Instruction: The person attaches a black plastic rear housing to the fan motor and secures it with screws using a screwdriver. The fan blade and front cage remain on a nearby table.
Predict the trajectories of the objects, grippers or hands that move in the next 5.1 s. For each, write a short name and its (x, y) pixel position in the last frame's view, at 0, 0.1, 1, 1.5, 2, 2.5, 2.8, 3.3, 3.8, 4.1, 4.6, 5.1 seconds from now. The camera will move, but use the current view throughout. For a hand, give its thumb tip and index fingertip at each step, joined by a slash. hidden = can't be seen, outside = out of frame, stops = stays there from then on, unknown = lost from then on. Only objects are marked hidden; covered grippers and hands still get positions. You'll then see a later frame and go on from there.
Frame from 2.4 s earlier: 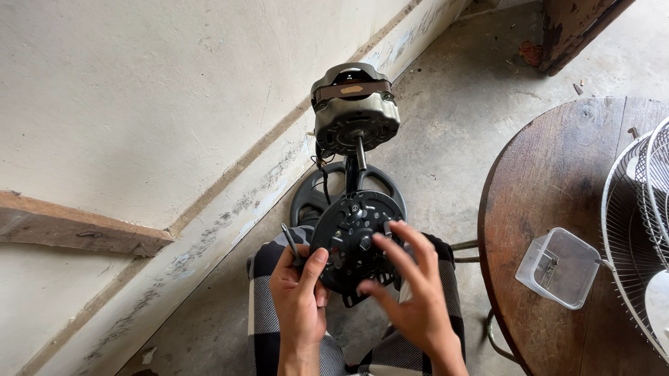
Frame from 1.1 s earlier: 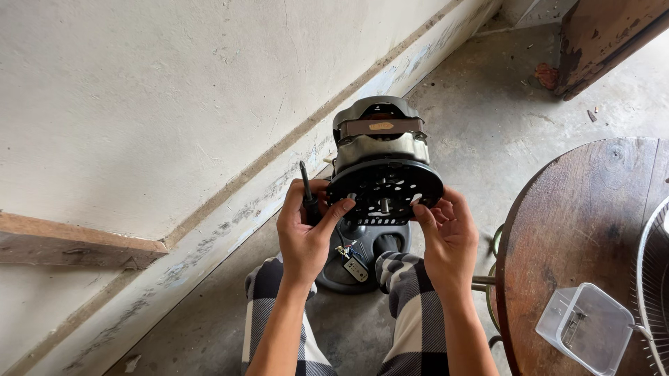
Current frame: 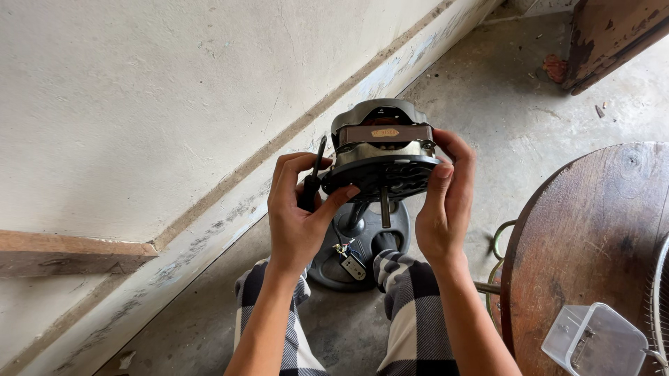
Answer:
black perforated round motor plate: (380, 178) (382, 177) (381, 177) (384, 181) (383, 180) (377, 188) (405, 202) stops
black-handled screwdriver: (313, 180) (314, 179) (315, 177) (318, 179) (316, 179) (303, 202) (295, 238) (450, 357) outside outside outside outside
left hand: (354, 190)/(328, 163) (356, 188)/(331, 161) (355, 187)/(341, 158) (357, 195)/(339, 169) (354, 195)/(337, 173) (343, 207)/(319, 174) (309, 244)/(313, 229) (479, 360)/(476, 342) outside outside outside outside
right hand: (445, 164)/(438, 133) (446, 164)/(440, 129) (457, 137)/(427, 113) (457, 133)/(427, 115) (453, 134)/(426, 117) (436, 174)/(442, 139) (461, 256)/(481, 218) outside/(576, 369) outside outside outside outside

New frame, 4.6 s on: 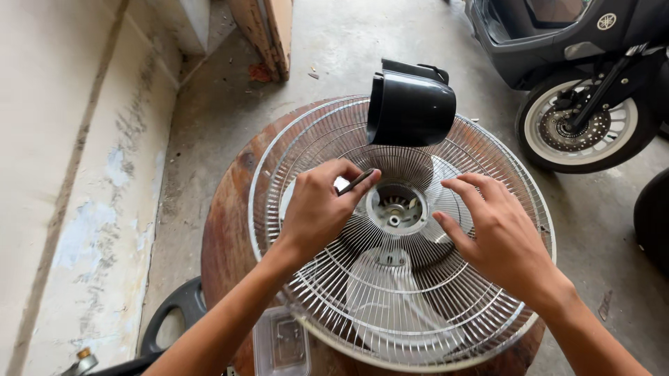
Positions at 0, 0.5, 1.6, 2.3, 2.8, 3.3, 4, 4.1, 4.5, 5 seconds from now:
black plastic rear motor housing: (411, 106) (418, 100) (359, 205) outside outside outside outside outside outside outside
black-handled screwdriver: (353, 184) (381, 121) (250, 259) outside outside outside outside outside outside outside
left hand: (373, 183)/(360, 191) (400, 127)/(383, 104) (297, 235)/(303, 213) outside outside outside outside outside outside outside
right hand: (437, 218)/(447, 180) (437, 155)/(462, 121) (411, 260)/(434, 183) outside outside outside outside outside outside outside

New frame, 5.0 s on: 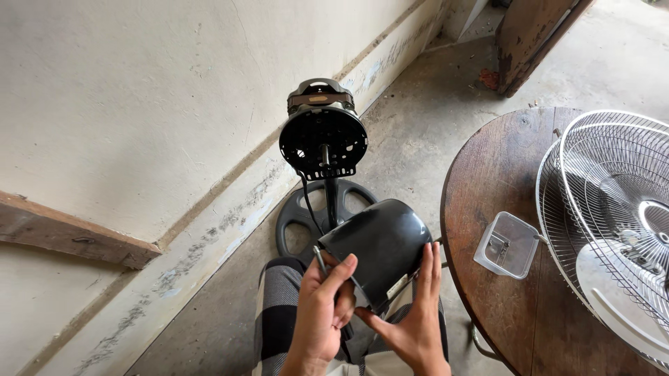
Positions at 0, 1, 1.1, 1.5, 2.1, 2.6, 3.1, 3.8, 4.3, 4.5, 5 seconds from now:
black plastic rear motor housing: (376, 251) (423, 175) (434, 157) (431, 72) (351, 75) (331, 69) (321, 84) (320, 85) (320, 79) (324, 85) (325, 91)
black-handled screwdriver: (326, 272) (273, 188) (270, 172) (260, 116) hidden hidden hidden (274, 122) (278, 130) (285, 142) (283, 147)
left hand: (347, 259)/(343, 269) (298, 178)/(296, 183) (299, 160)/(289, 163) (277, 99)/(280, 111) (294, 70)/(310, 87) (284, 85)/(298, 98) (274, 113)/(292, 115) (282, 114)/(289, 126) (267, 139)/(287, 99) (321, 162)/(291, 105) (321, 159)/(294, 114)
right hand: (359, 307)/(435, 243) (413, 225)/(487, 176) (420, 205)/(503, 157) (415, 125)/(497, 64) (367, 121)/(397, 62) (359, 112)/(373, 62) (361, 129)/(360, 77) (363, 114)/(352, 76) (365, 142)/(366, 84) (345, 166)/(363, 85) (336, 156)/(363, 90)

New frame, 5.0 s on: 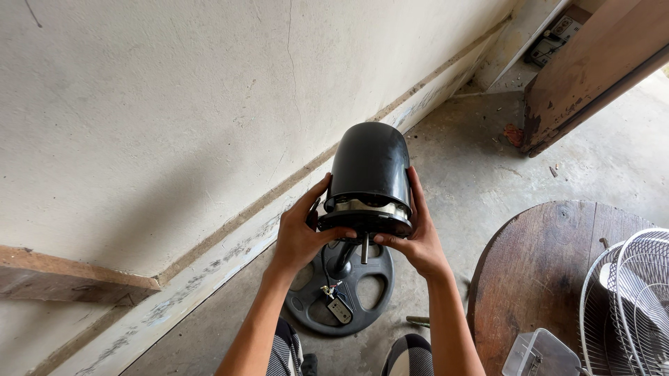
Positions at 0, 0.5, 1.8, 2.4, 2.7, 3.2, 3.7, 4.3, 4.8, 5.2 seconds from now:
black perforated round motor plate: (365, 223) (366, 220) (372, 227) (371, 221) (373, 220) (373, 221) (380, 219) (384, 226) stops
black-handled screwdriver: (313, 216) (312, 217) (321, 220) (320, 197) (320, 205) (302, 234) (311, 239) (335, 237) (322, 231) (320, 236)
left hand: (354, 239)/(330, 180) (355, 230)/(331, 186) (355, 221)/(334, 189) (358, 237)/(335, 157) (359, 237)/(332, 158) (334, 246)/(334, 229) (330, 235)/(332, 226) (347, 244)/(347, 229) (333, 236)/(331, 236) (342, 257)/(336, 221)
right hand: (373, 242)/(411, 170) (376, 233)/(408, 172) (395, 225)/(415, 174) (399, 217)/(412, 174) (402, 218)/(414, 175) (407, 216)/(417, 171) (423, 207)/(426, 168) (425, 206)/(428, 168) (427, 210)/(428, 170) (426, 212)/(427, 170)

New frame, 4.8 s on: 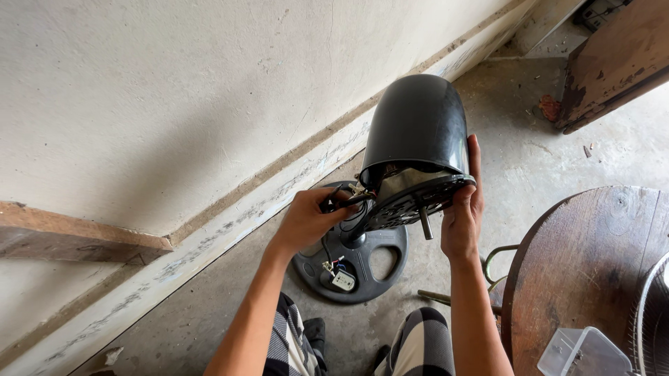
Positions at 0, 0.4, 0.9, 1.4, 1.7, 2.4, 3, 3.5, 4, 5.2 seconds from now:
black plastic rear motor housing: (417, 124) (417, 128) (419, 127) (415, 130) (417, 127) (418, 129) (417, 141) (417, 140) (414, 135) (411, 131)
black-handled screwdriver: (343, 203) (340, 209) (357, 223) (363, 223) (354, 230) (343, 204) (354, 215) (355, 213) (345, 202) (334, 187)
left hand: (354, 209)/(352, 210) (364, 233)/(359, 193) (371, 219)/(368, 202) (383, 223)/(380, 210) (365, 229)/(368, 209) (396, 227)/(368, 152) (388, 216)/(369, 176) (383, 207)/(368, 181) (383, 203)/(360, 178) (375, 212)/(356, 156)
right hand: (473, 188)/(473, 142) (472, 191)/(472, 143) (477, 187)/(475, 145) (470, 189)/(471, 148) (471, 191)/(473, 148) (470, 191)/(471, 147) (451, 206)/(472, 153) (445, 203)/(471, 157) (447, 194)/(467, 155) (437, 189)/(462, 151)

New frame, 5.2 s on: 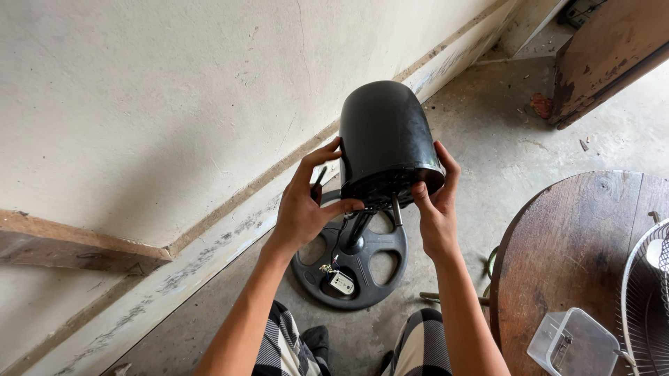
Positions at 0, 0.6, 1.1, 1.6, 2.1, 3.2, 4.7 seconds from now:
black-handled screwdriver: (318, 186) (330, 201) (322, 208) (320, 212) (331, 216) (341, 177) (341, 176)
left hand: (358, 208)/(338, 156) (364, 209)/(337, 147) (356, 208)/(352, 198) (349, 210)/(348, 203) (355, 210)/(353, 200) (379, 181)/(352, 121) (378, 171)/(355, 125)
right hand: (416, 182)/(439, 145) (420, 183)/(442, 147) (416, 183)/(440, 147) (414, 181)/(440, 150) (416, 180)/(441, 149) (439, 177)/(448, 142) (444, 173)/(445, 141)

